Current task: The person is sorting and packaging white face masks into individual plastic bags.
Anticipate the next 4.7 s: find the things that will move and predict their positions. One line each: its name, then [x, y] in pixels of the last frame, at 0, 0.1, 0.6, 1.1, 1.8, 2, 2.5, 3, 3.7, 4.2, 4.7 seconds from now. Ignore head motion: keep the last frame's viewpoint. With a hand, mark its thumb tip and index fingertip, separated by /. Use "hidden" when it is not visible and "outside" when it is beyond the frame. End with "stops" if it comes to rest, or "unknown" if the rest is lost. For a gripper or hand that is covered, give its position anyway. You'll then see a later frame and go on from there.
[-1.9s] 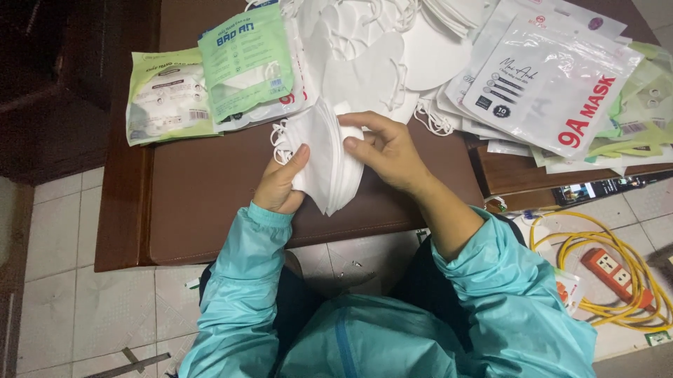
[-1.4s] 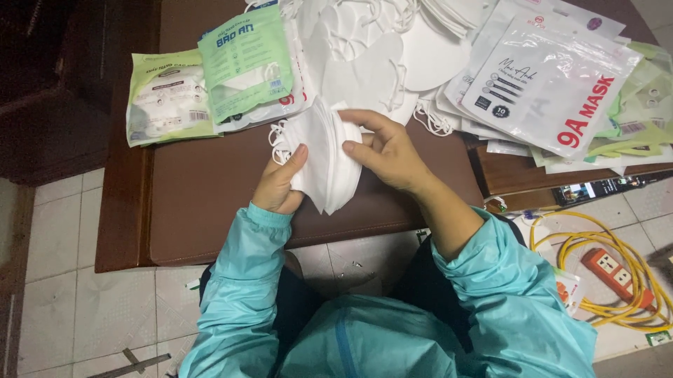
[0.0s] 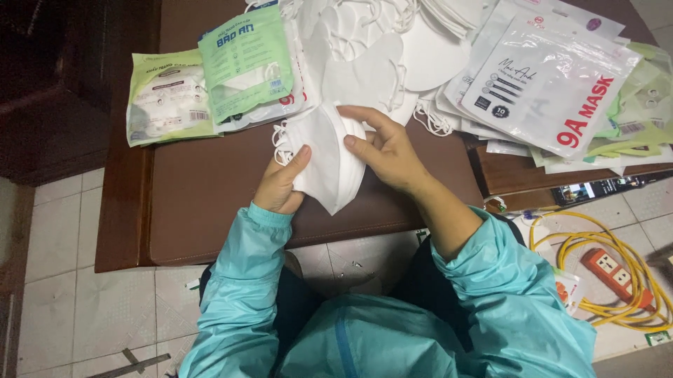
stack of white face masks: [324, 155] [324, 154] [323, 156] [332, 167] [325, 158] [332, 140] [353, 168] [341, 189] [340, 191] [329, 207] [390, 201]
white bag with red 9A MASK lettering: [547, 85] [547, 85] [547, 85] [547, 85] [547, 85] [547, 85] [547, 85] [534, 88] [528, 88] [509, 60] [297, 165]
left hand: [306, 149]/[310, 132] [307, 149]/[309, 132] [330, 158]/[274, 113] [359, 196]/[333, 129] [314, 166]/[319, 142] [289, 143]/[283, 114] [321, 152]/[317, 128] [489, 159]/[492, 133] [496, 131]/[505, 126] [437, 89]/[445, 76] [247, 155]/[252, 163]
right hand: [347, 141]/[342, 109] [346, 138]/[354, 88] [341, 159]/[342, 97] [335, 177]/[327, 151] [348, 161]/[324, 138] [356, 149]/[339, 122] [372, 181]/[363, 153] [367, 204]/[358, 164] [363, 206]/[354, 177] [360, 219]/[349, 192] [406, 183]/[397, 163]

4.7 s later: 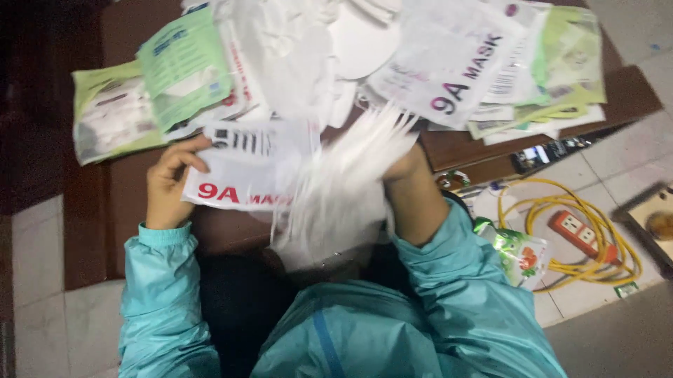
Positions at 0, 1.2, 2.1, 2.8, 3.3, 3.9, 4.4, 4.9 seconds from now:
stack of white face masks: [342, 189] [310, 118] [288, 218] [296, 217] [278, 188] hidden hidden hidden
white bag with red 9A MASK lettering: [252, 166] [233, 177] [228, 175] [231, 182] [215, 173] [255, 182] [280, 230] [227, 180]
left hand: [202, 162]/[208, 169] [288, 179]/[283, 164] [266, 187]/[272, 172] [229, 188]/[232, 170] [242, 180]/[235, 165] [302, 188]/[301, 172] [263, 210]/[225, 177] [180, 181]/[179, 185]
right hand: [355, 169]/[342, 151] [315, 134]/[318, 102] [305, 215]/[288, 210] [308, 215]/[297, 203] [279, 191]/[283, 176] [289, 190]/[283, 174] [287, 185]/[275, 173] [283, 147]/[282, 116]

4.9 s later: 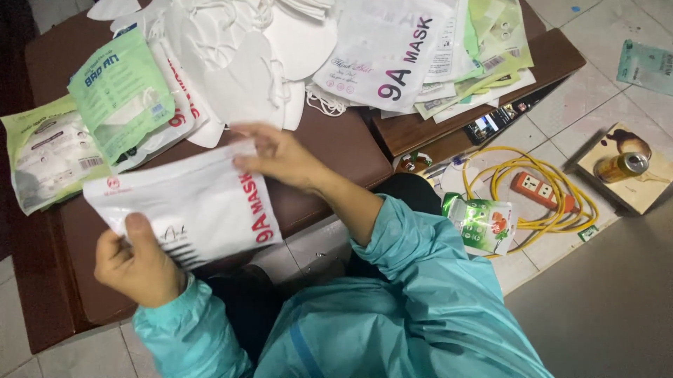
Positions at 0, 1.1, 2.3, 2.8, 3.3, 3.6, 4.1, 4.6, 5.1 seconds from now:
white bag with red 9A MASK lettering: [187, 208] [61, 113] [24, 166] stops
white folded face mask: [244, 86] [244, 86] [239, 106] [223, 124] [147, 172] [118, 181] [106, 186] [119, 189] [161, 187]
loose bunch of white masks: hidden hidden hidden hidden hidden [231, 74] [236, 78] [247, 88] [241, 88]
left hand: [138, 217]/[139, 221] [32, 236]/[18, 227] [206, 179]/[203, 170] [213, 180]/[210, 172] [168, 183]/[160, 171] [136, 190]/[127, 179] [135, 192]/[111, 181] [149, 193]/[99, 184] [170, 185]/[160, 171]
right hand: [241, 165]/[237, 135] [109, 77]/[120, 74] [256, 109]/[249, 82] [243, 102]/[238, 87] [202, 147]/[205, 143] [231, 100]/[230, 84] [212, 87]/[220, 25] [279, 74]/[283, 39] [305, 147]/[270, 133]

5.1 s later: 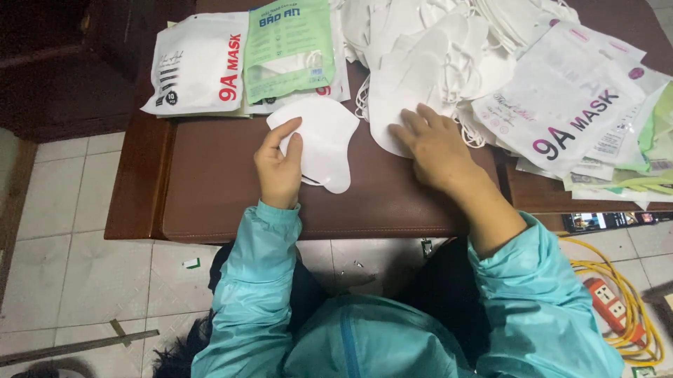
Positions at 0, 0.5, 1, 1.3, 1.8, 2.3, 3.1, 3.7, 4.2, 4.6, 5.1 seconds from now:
white folded face mask: [318, 140] [324, 151] [329, 154] [315, 145] [343, 194] hidden hidden hidden hidden hidden hidden
loose bunch of white masks: [421, 82] [427, 69] [427, 69] [427, 69] [427, 69] [427, 69] hidden hidden hidden hidden hidden
white folded face mask: [397, 116] [393, 132] [400, 146] [394, 141] [343, 144] [320, 135] hidden hidden hidden hidden hidden
white folded face mask: hidden hidden hidden hidden [409, 85] [381, 133] [307, 127] hidden hidden hidden hidden
white folded face mask: hidden hidden hidden hidden hidden hidden [406, 83] [326, 136] [324, 138] [329, 149] hidden
white folded face mask: hidden hidden hidden hidden hidden hidden [394, 139] [394, 139] [401, 110] [395, 102] [339, 153]
left hand: [299, 137]/[299, 121] [309, 141]/[286, 107] [310, 142]/[312, 125] [294, 131]/[296, 119] [315, 141]/[309, 122] [298, 138]/[303, 122] [287, 134]/[285, 118] [305, 137]/[281, 109] [294, 139]/[301, 126] [304, 133]/[312, 130] [311, 149]/[286, 112]
right hand: [422, 157]/[397, 129] [405, 141]/[391, 120] [408, 134]/[408, 123] [420, 120]/[421, 117] [389, 127]/[389, 116] [404, 134]/[406, 128] [431, 103]/[436, 87] [394, 130]/[403, 95] [434, 97]/[434, 90] [430, 98]/[427, 99] [430, 89]/[449, 60]

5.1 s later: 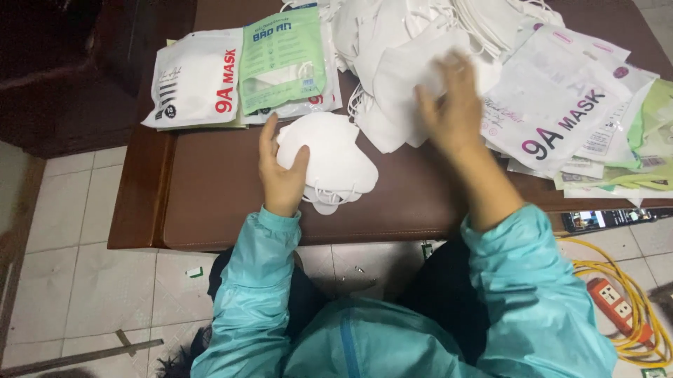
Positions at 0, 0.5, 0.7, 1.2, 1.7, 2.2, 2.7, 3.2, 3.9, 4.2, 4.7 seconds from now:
white folded face mask: [412, 79] [418, 82] [432, 70] [333, 134] [310, 132] [313, 131] [311, 133] hidden hidden hidden hidden
white folded face mask: hidden hidden hidden hidden hidden [372, 28] [382, 31] [342, 132] [326, 137] [322, 138] hidden
white folded face mask: hidden hidden hidden hidden hidden hidden hidden hidden [375, 22] outside [366, 142]
left hand: [304, 153]/[278, 117] [311, 155]/[314, 141] [311, 150]/[313, 143] [301, 136]/[299, 129] [287, 137]/[278, 122] [288, 143]/[287, 132] [287, 143]/[286, 132] [291, 138]/[303, 137] [301, 144]/[299, 140] [298, 140]/[300, 143] [322, 144]/[329, 149]
right hand: [417, 91]/[434, 62] [445, 74]/[456, 45] [458, 64]/[460, 55] [368, 149]/[368, 148] [369, 121]/[366, 112] [366, 70]/[362, 65] outside [340, 87]/[344, 78] [380, 36]/[373, 26] [393, 3]/outside [384, 99]/[383, 111]

